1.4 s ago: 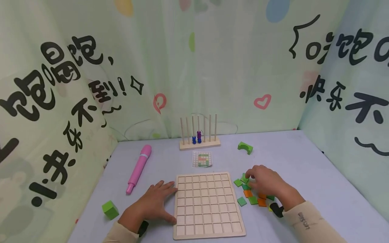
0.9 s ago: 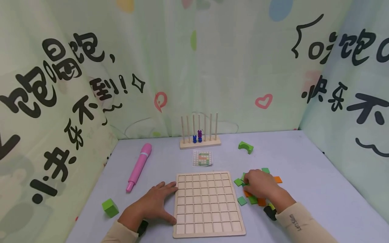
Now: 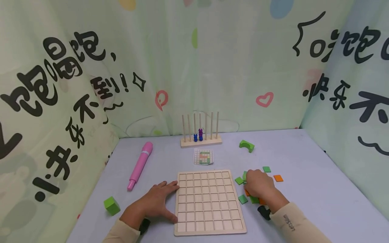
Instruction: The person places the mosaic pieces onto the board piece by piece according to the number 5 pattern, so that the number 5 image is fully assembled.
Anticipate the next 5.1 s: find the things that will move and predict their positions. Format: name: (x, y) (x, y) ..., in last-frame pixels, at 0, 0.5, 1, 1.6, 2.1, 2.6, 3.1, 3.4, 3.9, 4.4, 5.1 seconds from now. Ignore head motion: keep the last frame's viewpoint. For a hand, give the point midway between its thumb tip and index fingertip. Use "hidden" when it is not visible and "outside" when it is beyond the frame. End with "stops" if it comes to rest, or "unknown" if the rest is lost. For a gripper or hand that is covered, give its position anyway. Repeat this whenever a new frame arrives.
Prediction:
dark green quarter-circle tile: hidden hidden (228, 175) (206, 178) (197, 182) stops
right hand: (253, 185) (249, 185) (232, 173) (211, 175) (203, 178) (202, 179) (202, 180) (210, 178) (244, 174) (250, 188) (252, 191)

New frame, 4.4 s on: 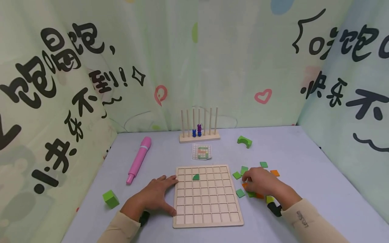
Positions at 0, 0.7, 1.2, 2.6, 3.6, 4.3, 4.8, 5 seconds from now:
orange square tile: (246, 186) (247, 185) (246, 184) (203, 179) (196, 184) stops
right hand: (248, 183) (249, 186) (249, 184) (209, 177) (201, 180) (201, 182) (226, 179) (240, 178)

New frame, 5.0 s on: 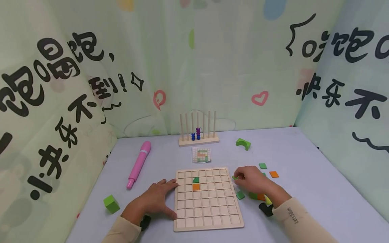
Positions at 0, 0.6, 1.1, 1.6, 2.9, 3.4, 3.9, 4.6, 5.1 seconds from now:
orange square tile: (274, 174) (274, 174) (274, 174) (271, 172) (215, 178) (197, 188) (196, 193) stops
right hand: (239, 179) (272, 171) (278, 173) (274, 171) (220, 177) (204, 185) (201, 190) (201, 192) (206, 190)

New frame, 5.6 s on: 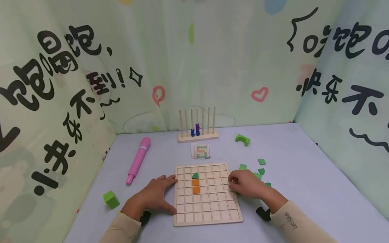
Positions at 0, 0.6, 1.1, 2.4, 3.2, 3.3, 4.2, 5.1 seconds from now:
orange square tile: (259, 185) (259, 185) (259, 186) (249, 179) (217, 182) (213, 183) (203, 189) (204, 190)
right hand: (234, 182) (261, 183) (262, 185) (253, 177) (222, 179) (218, 180) (208, 186) (211, 185)

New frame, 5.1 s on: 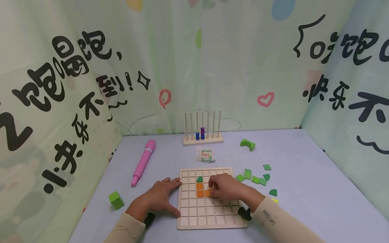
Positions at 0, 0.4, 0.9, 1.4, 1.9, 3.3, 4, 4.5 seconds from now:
orange square tile: hidden hidden hidden (264, 199) (263, 199) (221, 190) (215, 192) (215, 193)
right hand: (215, 189) (232, 186) (258, 193) (267, 199) (267, 197) (226, 187) (221, 189) (220, 190)

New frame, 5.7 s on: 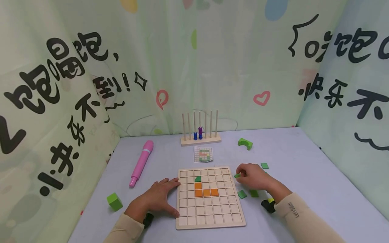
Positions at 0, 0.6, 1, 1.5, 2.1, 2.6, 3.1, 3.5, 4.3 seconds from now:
light green square tile: (246, 173) (246, 173) (245, 173) (243, 172) (220, 176) (206, 178) stops
right hand: (241, 176) (248, 173) (249, 173) (248, 169) (224, 172) (211, 174) (210, 175) (209, 175) (231, 169)

